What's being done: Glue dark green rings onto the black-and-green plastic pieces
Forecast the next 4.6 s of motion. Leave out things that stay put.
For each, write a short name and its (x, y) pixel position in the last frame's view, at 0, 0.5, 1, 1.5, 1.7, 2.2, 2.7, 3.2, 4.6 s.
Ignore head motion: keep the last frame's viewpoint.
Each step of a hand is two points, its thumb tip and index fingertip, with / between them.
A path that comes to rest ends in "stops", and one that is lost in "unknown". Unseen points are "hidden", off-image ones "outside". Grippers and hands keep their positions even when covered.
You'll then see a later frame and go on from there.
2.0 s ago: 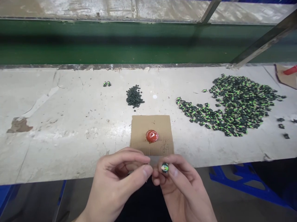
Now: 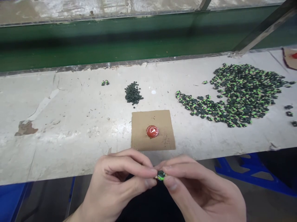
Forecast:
left hand: (158, 178)/(158, 179) (160, 175)/(161, 172) (158, 168)/(158, 170) (156, 171)/(159, 178) (155, 175)/(158, 181) (156, 180)/(162, 186) (155, 179)/(162, 187) (159, 172)/(163, 176) (158, 173)/(172, 177)
right hand: (161, 173)/(162, 177) (165, 171)/(169, 174) (161, 174)/(166, 171) (158, 176)/(160, 174) (158, 182)/(160, 176) (157, 183)/(160, 179) (158, 184)/(160, 181) (156, 184)/(168, 177) (162, 175)/(167, 173)

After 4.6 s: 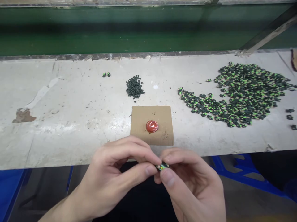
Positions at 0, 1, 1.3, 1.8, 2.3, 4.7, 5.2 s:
black-and-green plastic piece: (163, 166) (163, 164) (161, 165) (164, 164) (157, 153) (163, 129) (166, 130)
left hand: (156, 164)/(170, 167) (149, 168)/(158, 172) (147, 168)/(155, 176) (147, 159)/(153, 161) (145, 154)/(149, 157) (136, 149)/(137, 134) unknown
right hand: (159, 167)/(165, 164) (158, 163)/(163, 165) (156, 165)/(161, 166) (162, 163)/(168, 162) (158, 154)/(159, 148) (165, 130)/(164, 129) (169, 130)/(166, 128)

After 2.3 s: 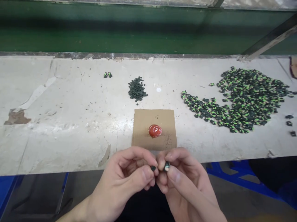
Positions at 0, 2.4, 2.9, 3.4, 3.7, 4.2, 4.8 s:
black-and-green plastic piece: (167, 166) (168, 135) (169, 134) (177, 143) (183, 166) (193, 176) (190, 175)
small dark green ring: (153, 168) hidden hidden hidden (168, 163) (186, 174) hidden
left hand: (154, 166)/(159, 171) (139, 155)/(141, 140) unknown
right hand: (168, 166)/(170, 161) (169, 135)/(168, 134) (173, 135)/(170, 133) (180, 141)/(179, 141) (186, 166)/(188, 166) (191, 172)/(205, 175) (188, 171)/(199, 173)

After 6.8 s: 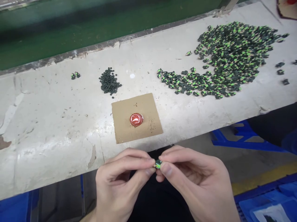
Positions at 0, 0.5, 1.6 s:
black-and-green plastic piece: (158, 164) (154, 167) (154, 173)
left hand: (153, 163)/(163, 163) (150, 165)/(153, 165) (148, 169)/(154, 174)
right hand: (156, 164)/(158, 167) (155, 166)/(154, 161) (152, 174)/(153, 171)

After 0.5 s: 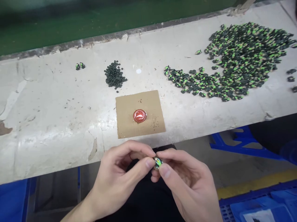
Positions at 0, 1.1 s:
left hand: (153, 160)/(157, 161) (152, 165)/(158, 170)
right hand: (159, 162)/(159, 156) (155, 170)/(158, 167)

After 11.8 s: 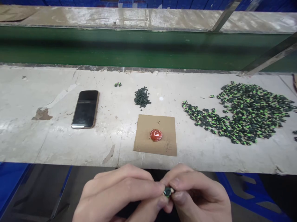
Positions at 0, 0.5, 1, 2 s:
black-and-green plastic piece: (168, 192) (166, 186) (174, 102) (161, 91)
black-and-green piece with ring: (120, 84) (120, 84) (120, 84) (140, 79)
right hand: (166, 195)/(175, 190) (168, 188)/(171, 184) (173, 101)/(175, 103) (160, 85)/(156, 92)

